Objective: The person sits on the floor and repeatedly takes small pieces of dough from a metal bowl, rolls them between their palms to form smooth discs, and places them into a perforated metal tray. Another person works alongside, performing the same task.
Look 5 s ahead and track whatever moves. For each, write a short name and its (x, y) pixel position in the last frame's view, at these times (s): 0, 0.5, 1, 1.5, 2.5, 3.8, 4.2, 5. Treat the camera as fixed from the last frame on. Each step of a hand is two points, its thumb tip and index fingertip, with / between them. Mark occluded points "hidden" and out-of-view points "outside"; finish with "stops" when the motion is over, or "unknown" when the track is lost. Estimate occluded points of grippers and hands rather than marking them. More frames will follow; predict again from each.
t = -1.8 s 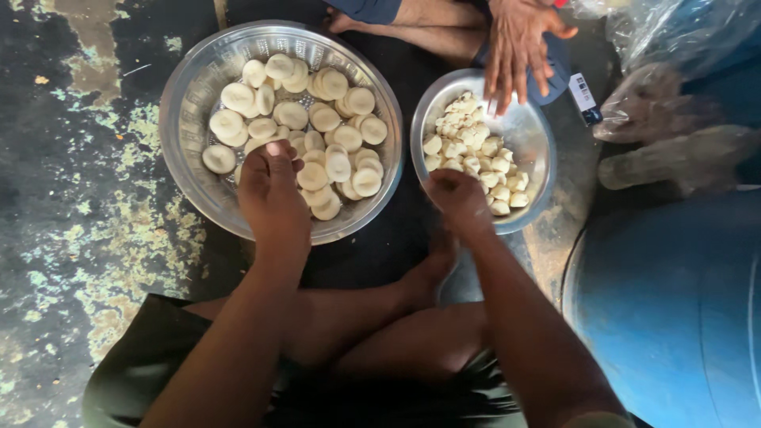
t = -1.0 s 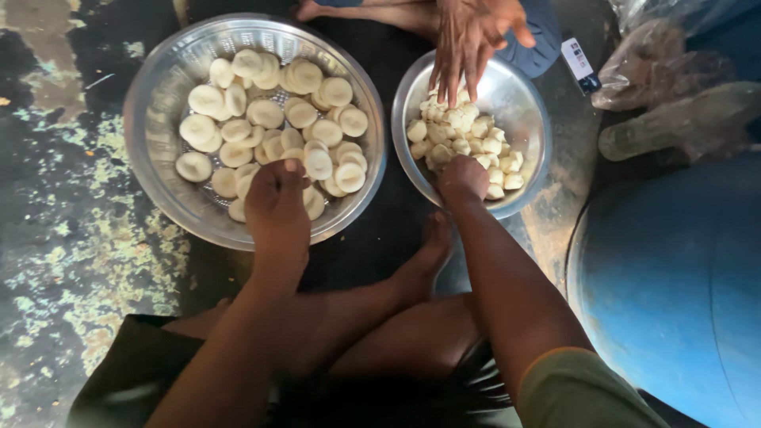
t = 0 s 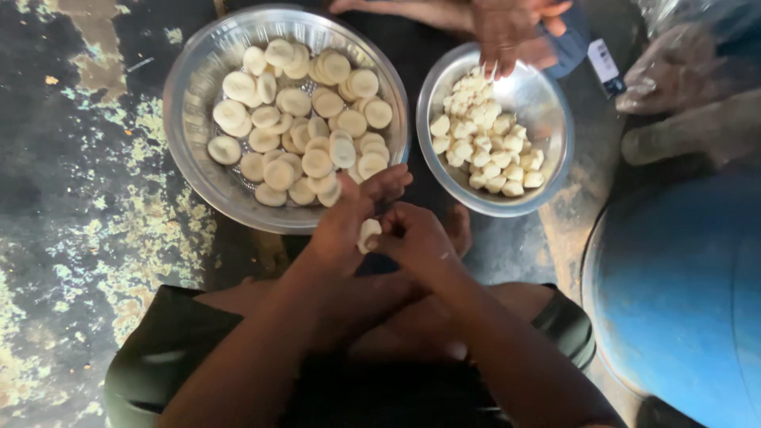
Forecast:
small white dough piece: (370, 234) (349, 235) (366, 241) (387, 247) (377, 265) (383, 238) (364, 203) (376, 278)
left hand: (340, 177)/(399, 172) (335, 188)/(389, 174) (379, 226)/(385, 170) (413, 223)/(414, 167) (407, 211)/(393, 165) (354, 199)/(386, 193) (338, 190)/(379, 183) (386, 222)/(418, 205)
right hand: (372, 244)/(387, 235) (367, 237)/(381, 229) (394, 263)/(395, 186) (432, 232)/(423, 168) (471, 214)/(417, 151) (474, 200)/(433, 146) (386, 218)/(393, 188) (404, 244)/(395, 213)

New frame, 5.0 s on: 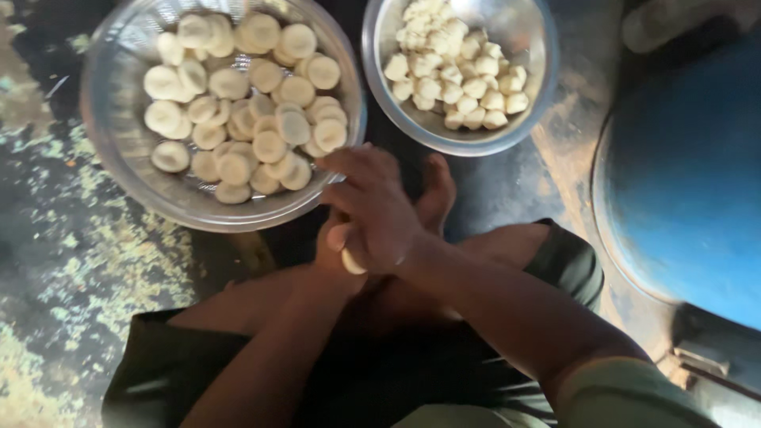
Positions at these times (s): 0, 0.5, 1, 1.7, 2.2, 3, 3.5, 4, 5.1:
small white dough piece: (353, 259) (339, 253) (332, 212) (315, 127) stops
small white dough piece: hidden hidden hidden hidden hidden (305, 212) (316, 221) (329, 231) (323, 256)
left hand: (332, 205)/(370, 174) (327, 195)/(341, 177) (200, 159)/(220, 149) (232, 158)/(237, 156) (255, 156)/(271, 151) (248, 177)/(315, 140) (294, 216)/(310, 159) (283, 216)/(320, 156) (340, 215)/(280, 173)
right hand: (331, 238)/(329, 198) (328, 211)/(327, 163) (330, 202)/(326, 196) (408, 107)/(416, 82) (382, 114)/(389, 102) (324, 209)/(327, 200) (327, 241)/(310, 164) (357, 202)/(328, 143) (352, 199)/(310, 145)

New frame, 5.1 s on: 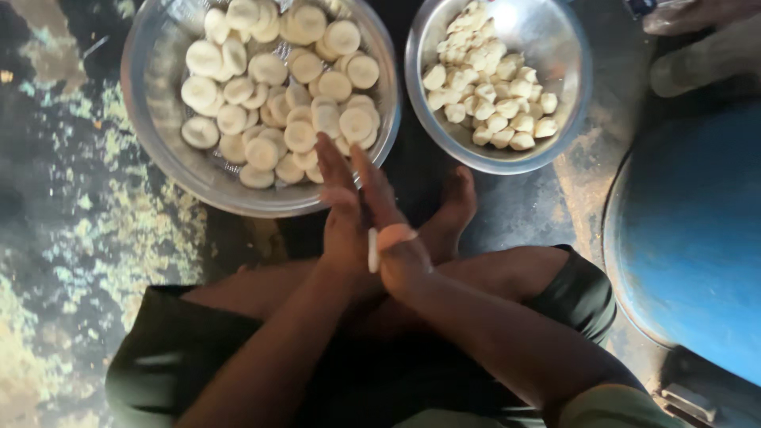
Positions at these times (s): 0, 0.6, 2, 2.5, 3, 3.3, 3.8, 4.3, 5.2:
small white dough piece: (373, 250) (382, 236) (331, 212) (379, 268) (351, 226) (353, 226) (351, 126) stops
left hand: (388, 213)/(335, 165) (347, 183)/(342, 146) (265, 167)/(313, 149) (343, 222)/(368, 188) (343, 171)/(363, 164) (255, 138)/(281, 130) (230, 135)/(261, 129) (275, 139)/(300, 142) (305, 182)/(379, 147)
right hand: (412, 197)/(367, 142) (395, 183)/(371, 133) (343, 254)/(337, 215) (360, 240)/(357, 174) (386, 194)/(367, 164) (363, 227)/(357, 216) (404, 154)/(412, 150) (463, 151)/(468, 143) (354, 226)/(363, 204)

